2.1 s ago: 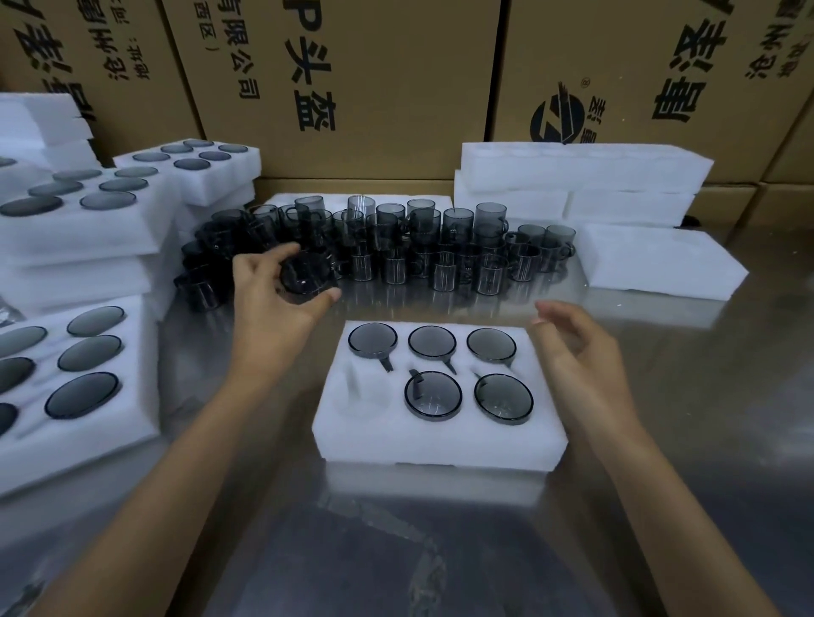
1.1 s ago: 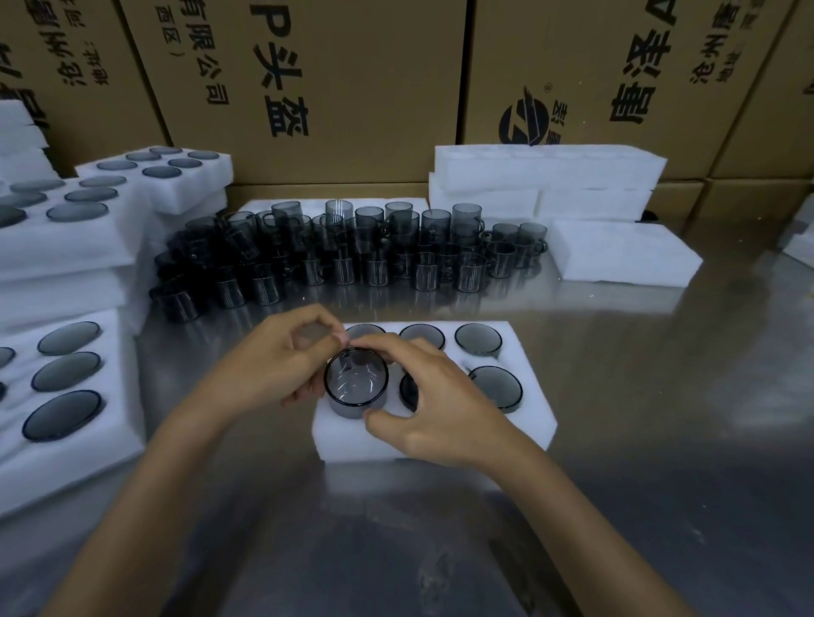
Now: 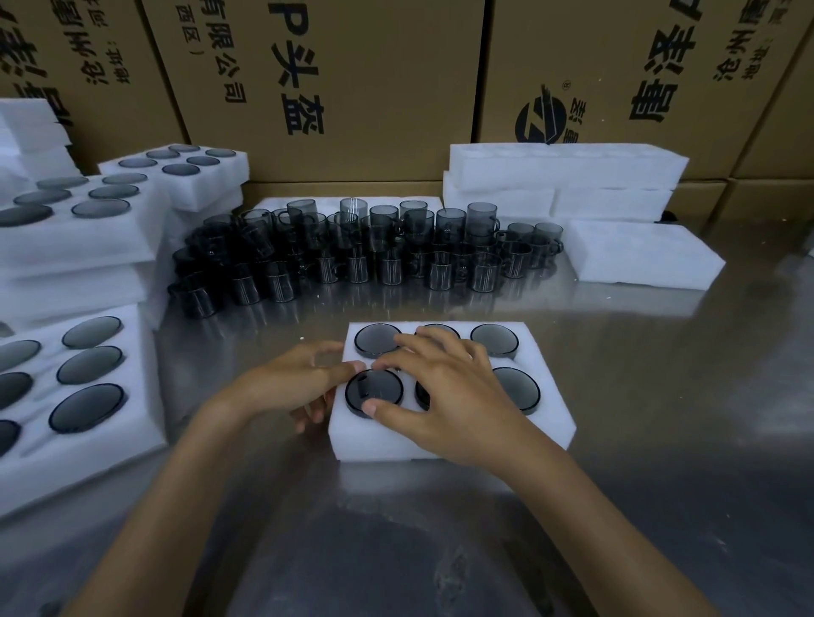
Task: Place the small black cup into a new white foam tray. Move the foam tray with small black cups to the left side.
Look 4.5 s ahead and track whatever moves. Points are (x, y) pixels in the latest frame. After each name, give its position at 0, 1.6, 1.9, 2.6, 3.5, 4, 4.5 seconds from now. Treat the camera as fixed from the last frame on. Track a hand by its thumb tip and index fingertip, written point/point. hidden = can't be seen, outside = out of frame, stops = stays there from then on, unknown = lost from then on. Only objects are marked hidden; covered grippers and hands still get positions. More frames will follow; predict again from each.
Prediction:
white foam tray: (450, 389) outside (141, 334) stops
small black cup: (374, 391) outside hidden hidden hidden hidden hidden
white foam tray: (640, 253) (640, 253) (640, 253) (641, 251) (478, 363) (488, 374) (486, 379)
right hand: (366, 400)/(369, 361) (149, 308)/(166, 330) (331, 257)/(323, 263) (625, 278)/(618, 250) (433, 352)/(422, 353) (464, 236)/(458, 215) (465, 237)/(464, 229)

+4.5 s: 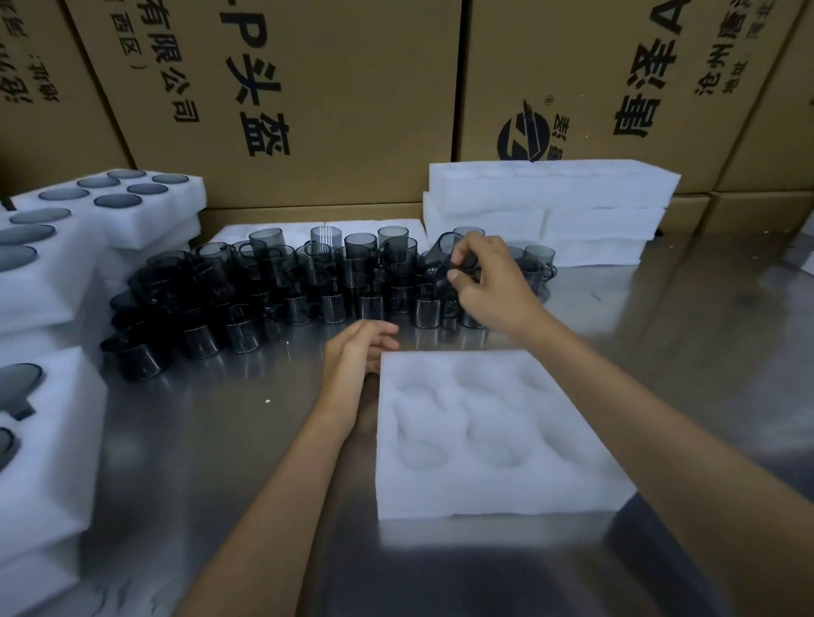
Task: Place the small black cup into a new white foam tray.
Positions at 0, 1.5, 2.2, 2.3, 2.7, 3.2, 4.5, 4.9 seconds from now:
white foam tray: (490, 433) (490, 433) (490, 433) (490, 433) (474, 415) (474, 431) (504, 474) (504, 474)
small black cup: (445, 258) (411, 381) (408, 387) (407, 388) (399, 372) (405, 377) hidden hidden
small black cup: (427, 312) (427, 312) (427, 312) (427, 312) (425, 314) (423, 317) (488, 383) (487, 391)
left hand: (385, 329)/(400, 333) (395, 373)/(401, 341) (395, 389)/(391, 344) (393, 388)/(391, 348) (371, 381)/(378, 350) (374, 384)/(388, 354) (514, 418)/(488, 347) (496, 409)/(479, 370)
right hand: (456, 273)/(455, 265) (436, 393)/(420, 339) (427, 400)/(412, 356) (422, 398)/(408, 357) (404, 339)/(413, 303) (428, 323)/(421, 323) (519, 378)/(504, 347) (514, 388)/(497, 358)

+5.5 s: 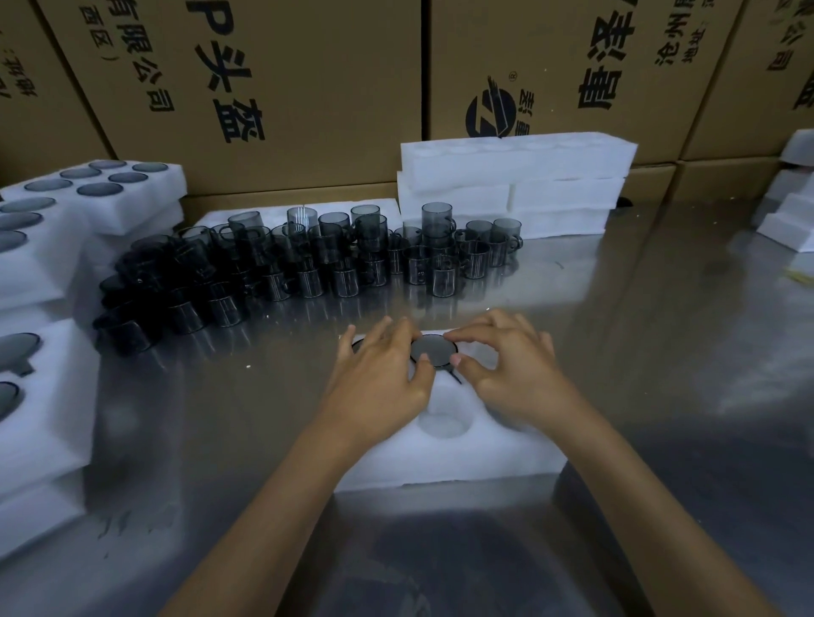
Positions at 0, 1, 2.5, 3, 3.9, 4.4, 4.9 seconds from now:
small black cup: (432, 351) (394, 326) stops
small black cup: (443, 280) (448, 301) (497, 339) (491, 347) (449, 323) stops
small black cup: (474, 261) (474, 261) (474, 261) (474, 261) (474, 261) (485, 275) (519, 306)
left hand: (423, 350)/(421, 337) (419, 328)/(412, 332) (500, 332)/(494, 304) (488, 342)/(484, 319) (428, 309)/(438, 304) (428, 309)/(437, 305) (404, 301)/(428, 291)
right hand: (450, 352)/(440, 332) (457, 304)/(458, 306) (511, 331)/(508, 307) (506, 346)/(489, 318) (487, 291)/(493, 259) (489, 286)/(485, 271) (504, 303)/(543, 281)

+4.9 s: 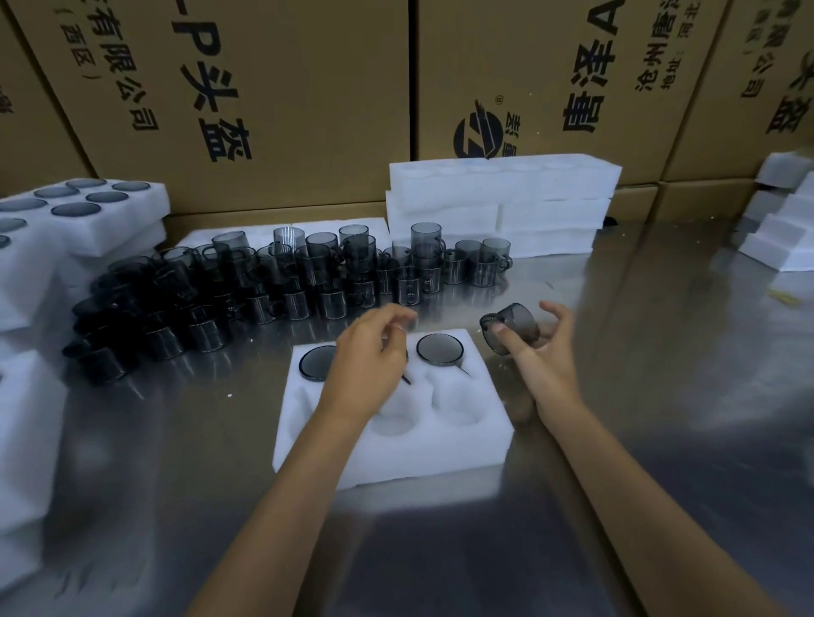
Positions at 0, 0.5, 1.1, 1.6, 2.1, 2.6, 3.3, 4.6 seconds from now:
small black cup: (510, 328) (503, 361) (457, 391) (463, 394) (460, 400) stops
small black cup: (360, 252) (360, 252) (360, 252) (360, 252) (360, 252) (360, 252) (329, 264) (394, 399)
left hand: (393, 326)/(418, 316) (408, 343)/(432, 316) (413, 365)/(430, 332) (443, 382)/(452, 352) (442, 391)/(453, 376) (354, 329)/(364, 328) (347, 337)/(362, 337) (364, 375)/(374, 351)
right hand: (496, 326)/(534, 304) (474, 343)/(508, 330) (459, 366)/(479, 381) (467, 361)/(466, 364) (462, 370)/(467, 346) (386, 277)/(384, 250) (332, 264)/(326, 259) (379, 401)/(393, 353)

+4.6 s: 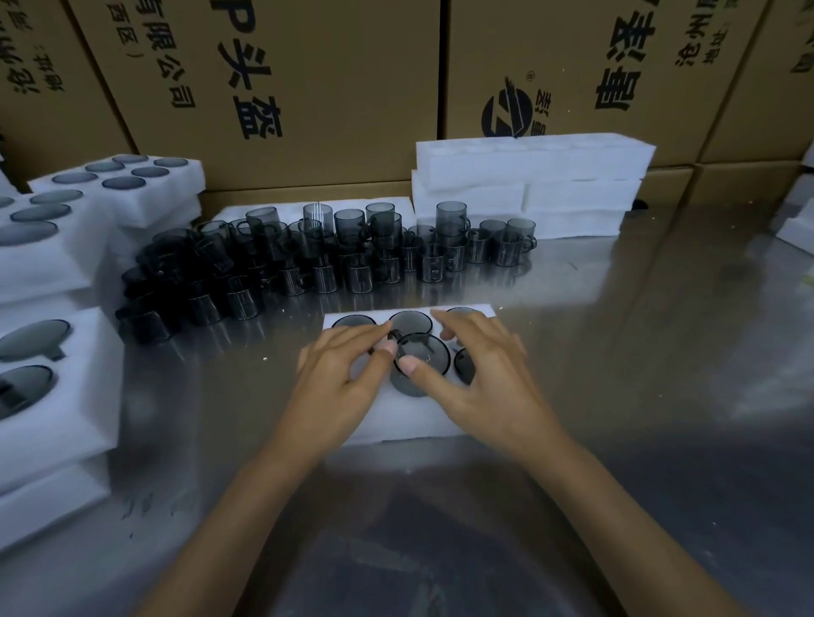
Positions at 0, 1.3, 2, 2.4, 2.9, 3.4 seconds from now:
small black cup: (305, 238) (305, 238) (312, 236) (375, 293) (345, 359) (344, 370)
left hand: (394, 339)/(403, 318) (314, 283)/(330, 262) (322, 243)/(318, 231) (369, 315)/(372, 308) (329, 360)/(338, 340) (324, 359)/(348, 321)
right hand: (408, 362)/(420, 321) (500, 305)/(492, 304) (514, 312)/(497, 318) (493, 303)/(491, 286) (346, 379)/(348, 312) (346, 396)/(357, 334)

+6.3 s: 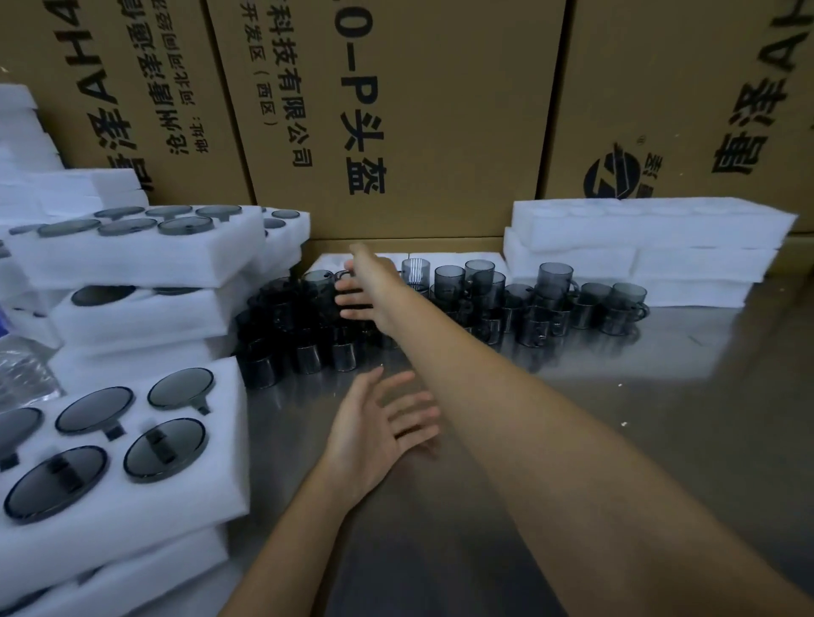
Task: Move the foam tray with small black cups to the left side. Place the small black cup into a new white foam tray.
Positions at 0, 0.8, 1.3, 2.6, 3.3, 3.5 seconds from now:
white foam tray: (582, 224) (584, 223) (572, 181) (586, 431) (593, 434) (588, 450)
small black cup: (555, 282) (555, 282) (555, 282) (555, 282) (562, 279) (567, 308)
left hand: (384, 368)/(411, 373) (538, 348)/(534, 353) (540, 347)/(530, 352) (500, 372)/(507, 353) (503, 374)/(510, 360) (505, 384)/(514, 372)
right hand: (354, 250)/(338, 269) (600, 236)/(597, 208) (590, 203)/(578, 181) (591, 291)/(592, 292) (584, 290)/(574, 295) (601, 330)/(593, 338)

